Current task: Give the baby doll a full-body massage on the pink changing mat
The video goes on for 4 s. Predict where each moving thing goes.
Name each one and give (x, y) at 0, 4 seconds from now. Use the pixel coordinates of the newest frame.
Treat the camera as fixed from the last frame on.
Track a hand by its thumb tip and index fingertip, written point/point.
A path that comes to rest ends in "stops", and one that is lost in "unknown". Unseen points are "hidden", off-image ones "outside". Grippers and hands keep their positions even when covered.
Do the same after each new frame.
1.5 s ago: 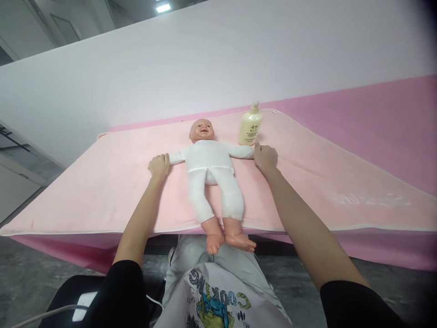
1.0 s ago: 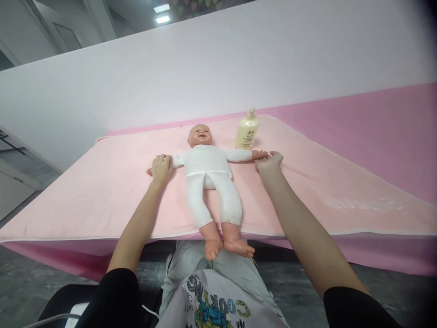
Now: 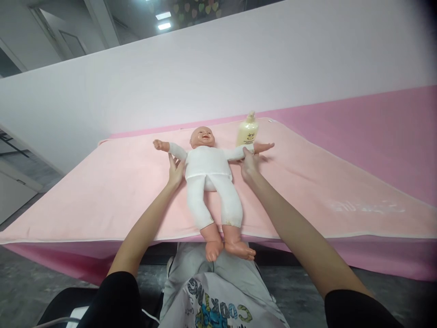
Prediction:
left hand: (183, 159)/(169, 150) (183, 162)/(182, 147)

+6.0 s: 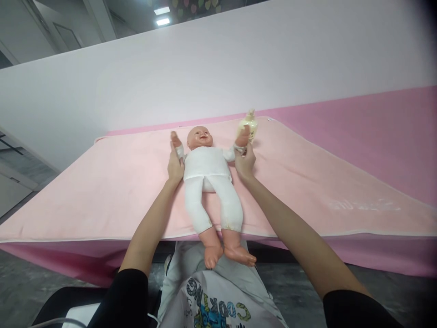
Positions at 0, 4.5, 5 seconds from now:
left hand: (183, 157)/(171, 143) (70, 288)/(35, 303) outside

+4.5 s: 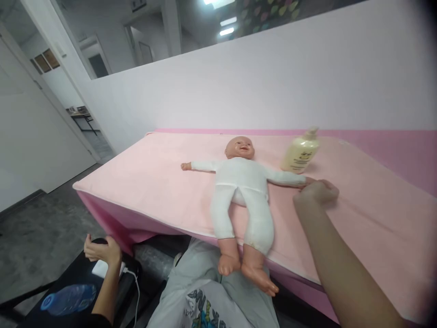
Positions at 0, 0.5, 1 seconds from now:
clear blue plastic water bottle: (70, 299) (71, 298) (85, 276)
left hand: (109, 235)/(90, 234) (61, 287)/(57, 276) (78, 255)/(72, 256)

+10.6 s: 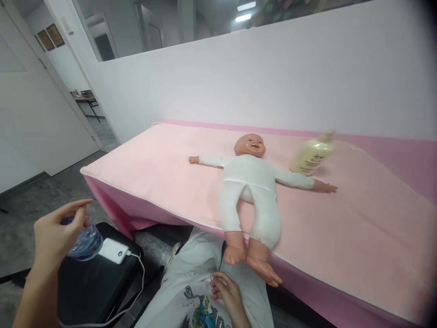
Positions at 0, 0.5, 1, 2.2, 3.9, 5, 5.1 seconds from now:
clear blue plastic water bottle: (82, 240) (46, 255) (69, 220) (66, 270) hidden hidden hidden
left hand: (90, 208)/(105, 210) (28, 221)/(32, 213) (41, 202)/(46, 201) (121, 172)/(120, 164) unknown
right hand: (213, 277)/(212, 278) (211, 275)/(211, 275) (213, 278)/(213, 277) (215, 264)/(213, 268) unknown

